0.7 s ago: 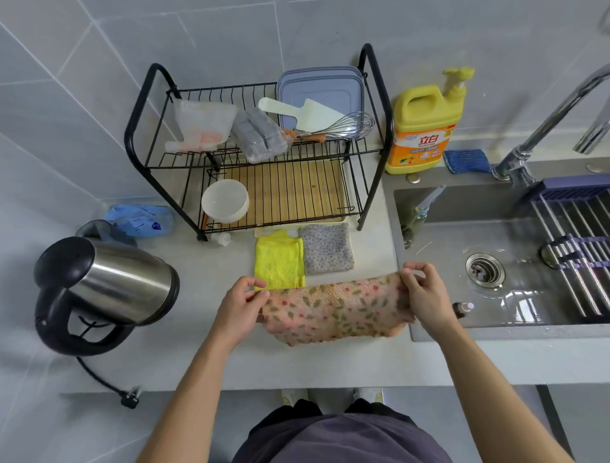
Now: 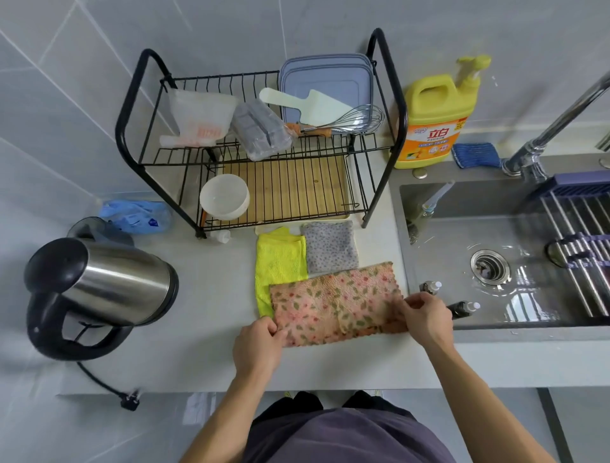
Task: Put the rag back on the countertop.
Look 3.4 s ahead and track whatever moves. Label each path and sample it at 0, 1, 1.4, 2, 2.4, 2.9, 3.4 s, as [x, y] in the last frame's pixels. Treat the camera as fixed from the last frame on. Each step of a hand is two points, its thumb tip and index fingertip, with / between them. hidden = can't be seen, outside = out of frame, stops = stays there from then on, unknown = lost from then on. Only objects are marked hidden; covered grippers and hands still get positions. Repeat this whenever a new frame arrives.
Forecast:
pink floral rag: [336, 305] [335, 309] [335, 311] [303, 312] [303, 316] [341, 315] [335, 301]
left hand: [283, 326]/[274, 334] [288, 328]/[288, 316] [301, 319]/[306, 316] [292, 322]/[286, 294] [277, 334]/[266, 302] [335, 332]/[332, 306] [325, 320]/[322, 283]
right hand: [396, 296]/[404, 306] [393, 307]/[402, 301] [390, 305]/[396, 308] [323, 321]/[322, 312] [327, 316]/[337, 311] [363, 330]/[364, 302] [348, 316]/[348, 290]

